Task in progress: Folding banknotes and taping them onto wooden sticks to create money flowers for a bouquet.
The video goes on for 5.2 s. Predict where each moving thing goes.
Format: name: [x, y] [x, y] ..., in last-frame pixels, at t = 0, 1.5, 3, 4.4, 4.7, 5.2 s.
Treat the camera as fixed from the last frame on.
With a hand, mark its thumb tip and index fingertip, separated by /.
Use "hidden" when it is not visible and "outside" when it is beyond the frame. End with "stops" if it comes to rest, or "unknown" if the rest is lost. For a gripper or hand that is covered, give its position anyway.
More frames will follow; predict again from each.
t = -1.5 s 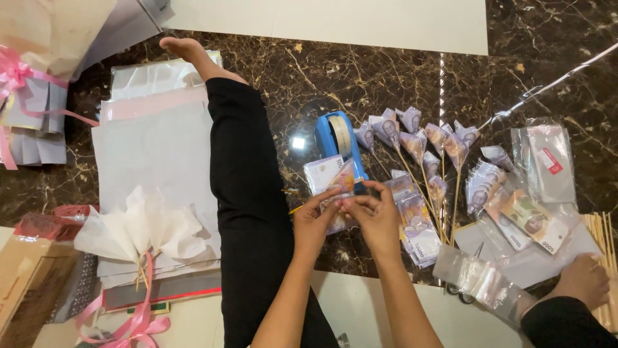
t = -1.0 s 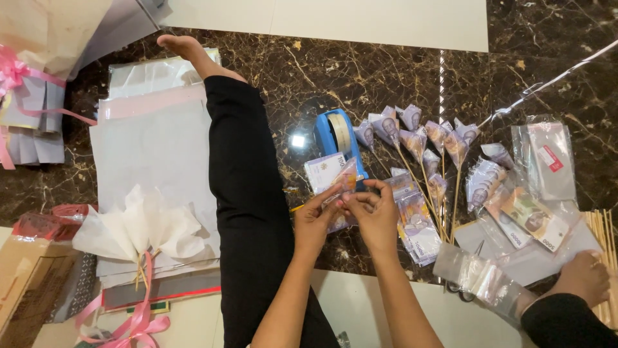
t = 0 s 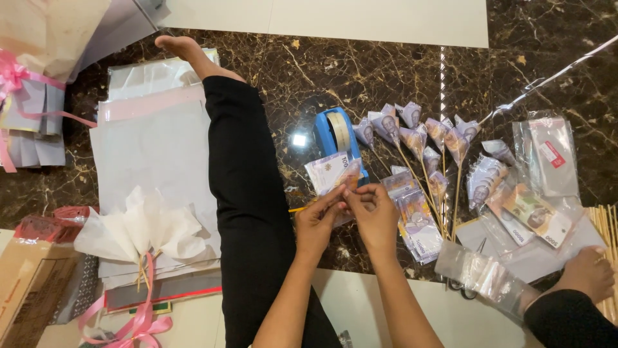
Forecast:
bunch of folded purple banknotes with yellow tie: [335, 182] [337, 181] [339, 195] [358, 206] [356, 206] [351, 200]
left hand: [348, 205]/[344, 188] [349, 205]/[344, 188] [338, 204]/[331, 188] [357, 212]/[354, 201] [353, 213]/[351, 203] [346, 211]/[345, 206]
right hand: [345, 193]/[358, 194] [348, 202]/[354, 201] [349, 223]/[361, 202] [363, 195]/[378, 181] [362, 198]/[378, 185] [359, 211]/[370, 183]

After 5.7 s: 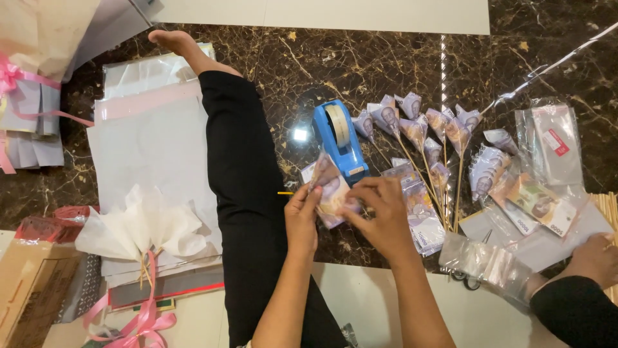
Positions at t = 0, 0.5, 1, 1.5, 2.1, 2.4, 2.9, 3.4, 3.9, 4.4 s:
bunch of folded purple banknotes with yellow tie: [328, 189] [325, 185] [333, 186] [337, 184] [339, 187] [340, 187] [339, 189] [343, 194] [346, 190] [341, 193]
left hand: [320, 189]/[320, 180] [316, 189]/[317, 179] [324, 191]/[330, 183] [330, 196]/[334, 184] [327, 196]/[336, 181] [329, 199]/[336, 184] [332, 197]/[333, 185] [333, 196]/[332, 175] [340, 200]/[339, 183] [341, 201]/[336, 183]
right hand: [339, 210]/[348, 198] [340, 217]/[337, 215] [353, 202]/[355, 199] [360, 198]/[356, 191] [361, 199]/[357, 188] [366, 197]/[361, 190] [361, 194]/[359, 189] [355, 200]/[354, 192] stops

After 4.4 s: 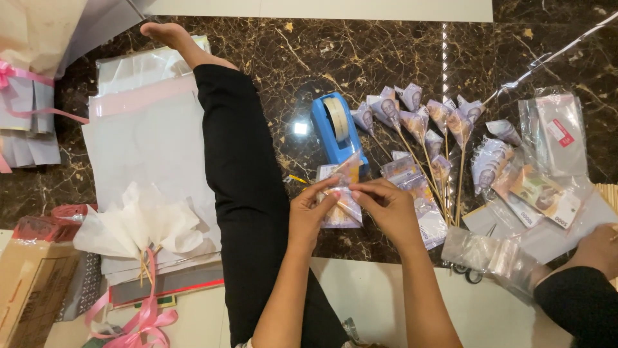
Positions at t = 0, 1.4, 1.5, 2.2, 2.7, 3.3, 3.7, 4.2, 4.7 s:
bunch of folded purple banknotes with yellow tie: [341, 189] [325, 180] stops
left hand: [341, 198]/[336, 179] [326, 191]/[325, 179] [327, 192]/[325, 180] [334, 194]/[323, 179] [336, 195]/[326, 181] [335, 194]/[326, 179] stops
right hand: [353, 197]/[353, 187] [344, 188]/[355, 182] [342, 188]/[353, 182] [347, 180]/[351, 176] [355, 160]/[357, 159] [363, 170]/[365, 169] [363, 175]/[365, 174] [363, 174]/[367, 175] [353, 188]/[351, 182]

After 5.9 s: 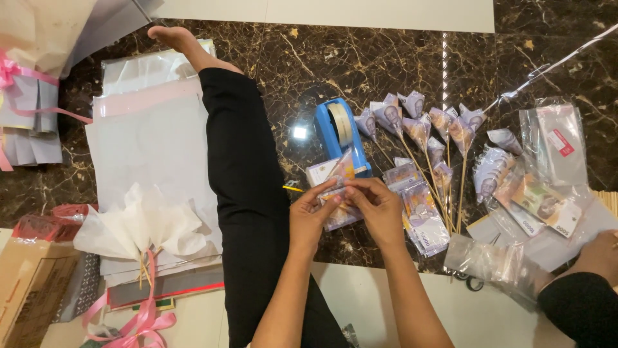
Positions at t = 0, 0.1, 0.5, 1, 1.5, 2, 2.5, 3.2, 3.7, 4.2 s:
left hand: [345, 198]/[336, 177] [341, 198]/[336, 179] [337, 196]/[335, 176] [329, 197]/[324, 173] [327, 195]/[321, 168] [328, 196]/[325, 180] [335, 197]/[331, 180] [341, 200]/[331, 175] stops
right hand: [349, 189]/[347, 183] [348, 189]/[346, 183] [344, 190]/[343, 185] [340, 196]/[340, 191] [346, 190]/[347, 185] [350, 186]/[350, 181] [341, 193]/[341, 187] [344, 188]/[342, 179] [344, 188]/[360, 171] [339, 189]/[358, 175]

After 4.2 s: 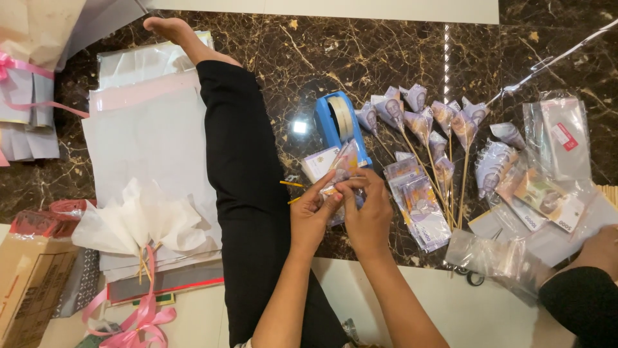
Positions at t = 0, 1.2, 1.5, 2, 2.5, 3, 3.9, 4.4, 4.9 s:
bunch of folded purple banknotes with yellow tie: [333, 175] [335, 177] [335, 177] [337, 179] [345, 187] [343, 191] [348, 199] stops
left hand: [342, 196]/[332, 173] [348, 197]/[339, 174] [343, 195]/[335, 172] [345, 195]/[334, 167] [351, 196]/[342, 167] [334, 186]/[330, 167] [341, 196]/[341, 183] stops
right hand: [339, 185]/[358, 171] [345, 189]/[364, 173] [352, 187]/[365, 173] [341, 186]/[363, 175] [363, 171]/[376, 172] [363, 199]/[369, 187] [362, 220]/[372, 226] [368, 193]/[371, 192] [371, 186]/[367, 188]

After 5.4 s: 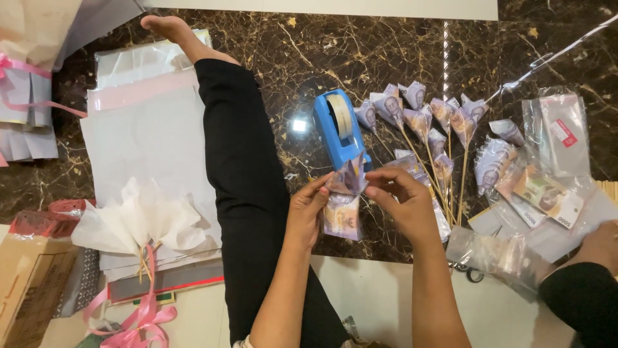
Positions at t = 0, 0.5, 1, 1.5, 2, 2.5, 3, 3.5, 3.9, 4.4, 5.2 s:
bunch of folded purple banknotes with yellow tie: [345, 195] [342, 198] [338, 202] [336, 192] [328, 178] [329, 175] [332, 177] [341, 175] [347, 177] [343, 180] [339, 182]
left hand: [327, 189]/[330, 175] [324, 189]/[334, 186] [321, 194]/[335, 194] [318, 184]/[328, 182] [313, 178]/[316, 172] [316, 179]/[317, 171] [318, 181]/[321, 174] [331, 183]/[332, 173] [338, 192]/[338, 175] [326, 189]/[332, 176] [325, 183]/[318, 164]
right hand: [363, 192]/[368, 177] [347, 199]/[358, 185] [365, 198]/[365, 193] [354, 214]/[353, 211] [334, 222]/[329, 204] [338, 215]/[330, 207] [353, 189]/[351, 184] [362, 187]/[357, 185] [375, 186]/[369, 181] [365, 190]/[363, 186] [352, 192]/[351, 182]

